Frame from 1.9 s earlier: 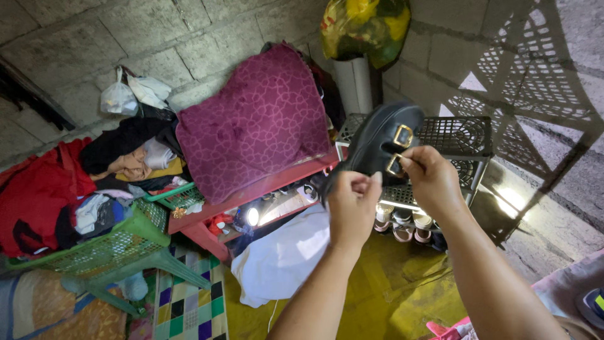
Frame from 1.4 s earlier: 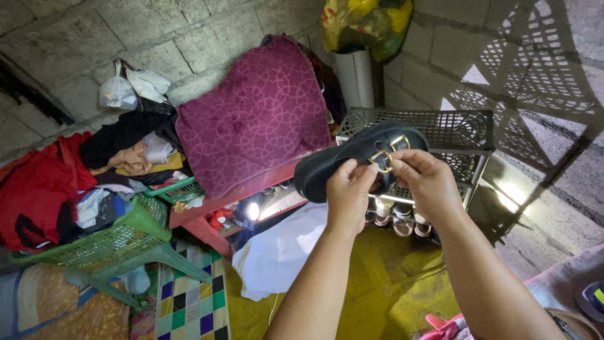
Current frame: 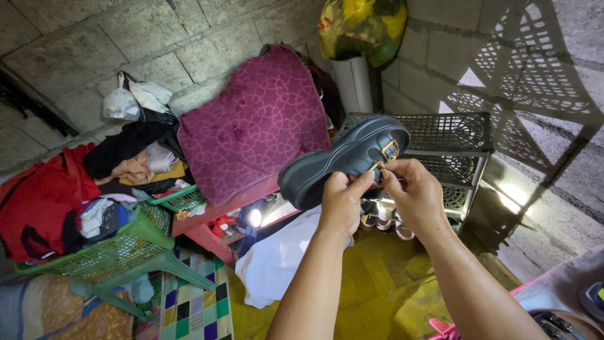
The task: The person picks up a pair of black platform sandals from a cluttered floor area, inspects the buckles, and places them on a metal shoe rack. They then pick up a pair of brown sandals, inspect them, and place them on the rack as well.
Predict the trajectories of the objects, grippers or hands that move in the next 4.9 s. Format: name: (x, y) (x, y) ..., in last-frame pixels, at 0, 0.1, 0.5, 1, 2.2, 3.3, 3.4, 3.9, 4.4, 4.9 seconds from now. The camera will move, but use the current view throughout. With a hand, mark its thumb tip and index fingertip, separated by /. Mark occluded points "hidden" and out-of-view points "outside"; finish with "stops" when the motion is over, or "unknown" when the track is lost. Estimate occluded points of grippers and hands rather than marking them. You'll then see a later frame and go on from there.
black platform sandal with gold buckles: (344, 159) (344, 159) (352, 160) (362, 163) (367, 159) (355, 160) (353, 160) (349, 152) stops
left hand: (369, 172)/(369, 171) (371, 173)/(373, 172) (371, 171)/(365, 159) (367, 170)/(361, 172) (374, 171)/(374, 175) (381, 175)/(375, 170) (381, 175)/(374, 170) (379, 175)/(371, 176) (378, 176)/(368, 174) (380, 176)/(369, 169)

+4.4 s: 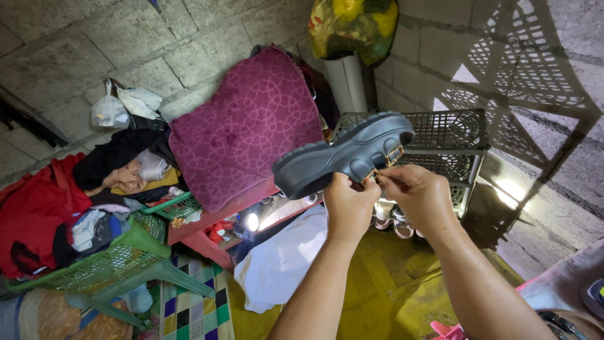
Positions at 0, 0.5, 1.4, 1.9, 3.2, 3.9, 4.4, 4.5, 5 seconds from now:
black platform sandal with gold buckles: (344, 156) (343, 152) (346, 154) (350, 156) (346, 156) (346, 163) (354, 166) (355, 166) (353, 160)
left hand: (373, 178)/(363, 176) (375, 178)/(363, 172) (375, 181)/(366, 171) (369, 181)/(367, 176) (369, 180)/(361, 174) (366, 181)/(357, 174) stops
right hand: (383, 181)/(383, 172) (382, 183)/(383, 172) (384, 184)/(382, 181) (386, 185)/(383, 180) (379, 185)/(378, 182) (376, 186)/(376, 181) (374, 192)/(374, 187) (374, 191)/(373, 186) (378, 185)/(375, 181)

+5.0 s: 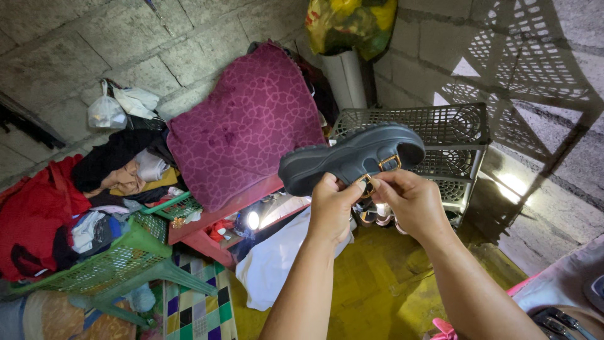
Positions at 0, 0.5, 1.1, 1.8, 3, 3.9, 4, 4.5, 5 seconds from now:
black platform sandal with gold buckles: (352, 159) (364, 154) (354, 158) (348, 163) (356, 161) (360, 153) (361, 153) (368, 155) (377, 168)
left hand: (362, 183)/(356, 172) (358, 179)/(358, 171) (370, 179)/(360, 173) (364, 183)/(357, 170) (354, 175)/(351, 175) (348, 169)/(351, 172) (348, 165)/(351, 171) (357, 166)/(363, 176) (393, 204)/(378, 153)
right hand: (377, 184)/(375, 180) (374, 187)/(374, 182) (377, 179)/(378, 176) (378, 180)/(375, 181) (376, 185)/(371, 170) (367, 193)/(377, 167) (368, 193)/(377, 165) (377, 188)/(384, 163) (397, 194)/(396, 170)

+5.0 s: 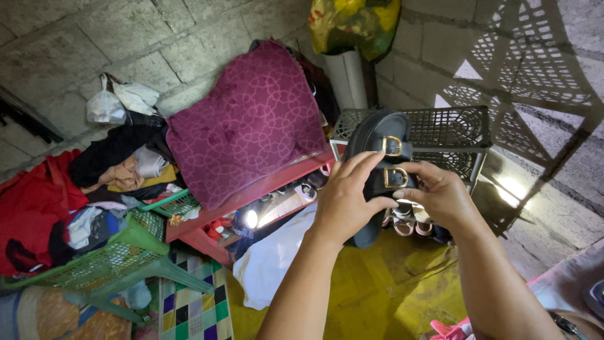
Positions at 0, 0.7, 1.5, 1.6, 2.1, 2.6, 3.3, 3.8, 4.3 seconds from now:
left hand: (393, 204)/(379, 153) (395, 206)/(392, 171) (398, 201)/(400, 171) (398, 201)/(398, 170) (397, 204)/(398, 176) (398, 206)/(401, 179) (398, 212)/(406, 187) (397, 210)/(411, 187) (390, 206)/(396, 191)
right hand: (397, 194)/(396, 170) (405, 200)/(403, 181) (411, 200)/(403, 182) (410, 199)/(402, 183) (408, 205)/(394, 189) (414, 186)/(401, 187) (410, 196)/(399, 196) (408, 193)/(398, 198) (408, 189)/(397, 198)

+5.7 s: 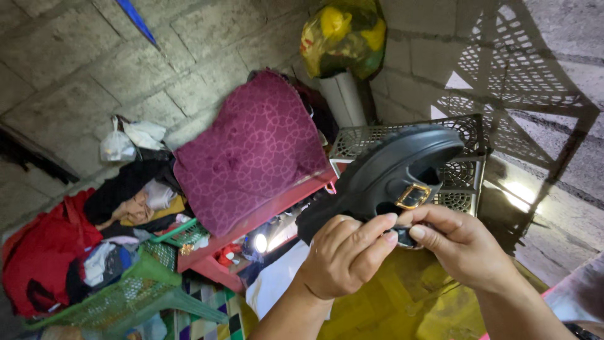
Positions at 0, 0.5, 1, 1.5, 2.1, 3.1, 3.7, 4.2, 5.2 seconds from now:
black platform sandal with gold buckles: (380, 184) (376, 188) (379, 189) (378, 192) (375, 194) (367, 193) (377, 194) (368, 194) (351, 192)
left hand: (384, 240)/(390, 232) (390, 228)/(393, 210) (390, 233)/(392, 210) (398, 238)/(395, 211) (380, 227)/(391, 212) (370, 217)/(360, 213) (373, 224)/(362, 210) (369, 228)/(358, 216) (364, 225)/(347, 204)
right hand: (414, 229)/(403, 224) (406, 215)/(396, 224) (408, 221)/(398, 221) (409, 223)/(399, 221) (400, 220)/(390, 223) (381, 224)/(382, 215) (380, 229)/(379, 217) (380, 228)/(380, 219) (380, 226)/(375, 220)

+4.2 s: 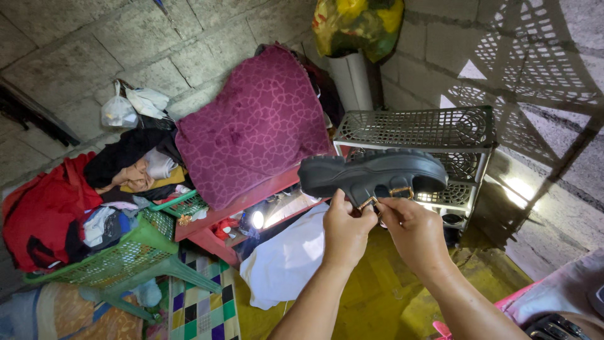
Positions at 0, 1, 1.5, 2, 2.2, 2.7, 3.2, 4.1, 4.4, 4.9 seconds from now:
black platform sandal with gold buckles: (373, 175) (356, 172) (359, 174) (367, 176) (350, 181) (360, 182) (360, 175) (364, 164) stops
left hand: (371, 208)/(361, 196) (366, 206)/(350, 184) (365, 210)/(338, 180) (362, 205)/(343, 181) (364, 203)/(355, 184) (345, 189)/(356, 195) (348, 192)/(361, 183) (351, 185)/(360, 174) (353, 186)/(359, 177) (355, 184)/(366, 172)
right hand: (382, 210)/(382, 200) (382, 208)/(377, 202) (381, 206)/(378, 196) (381, 204)/(378, 194) (378, 203)/(374, 190) (367, 216)/(377, 186) (369, 214)/(374, 188) (372, 208)/(379, 181) (372, 212)/(377, 185) (375, 208)/(389, 174)

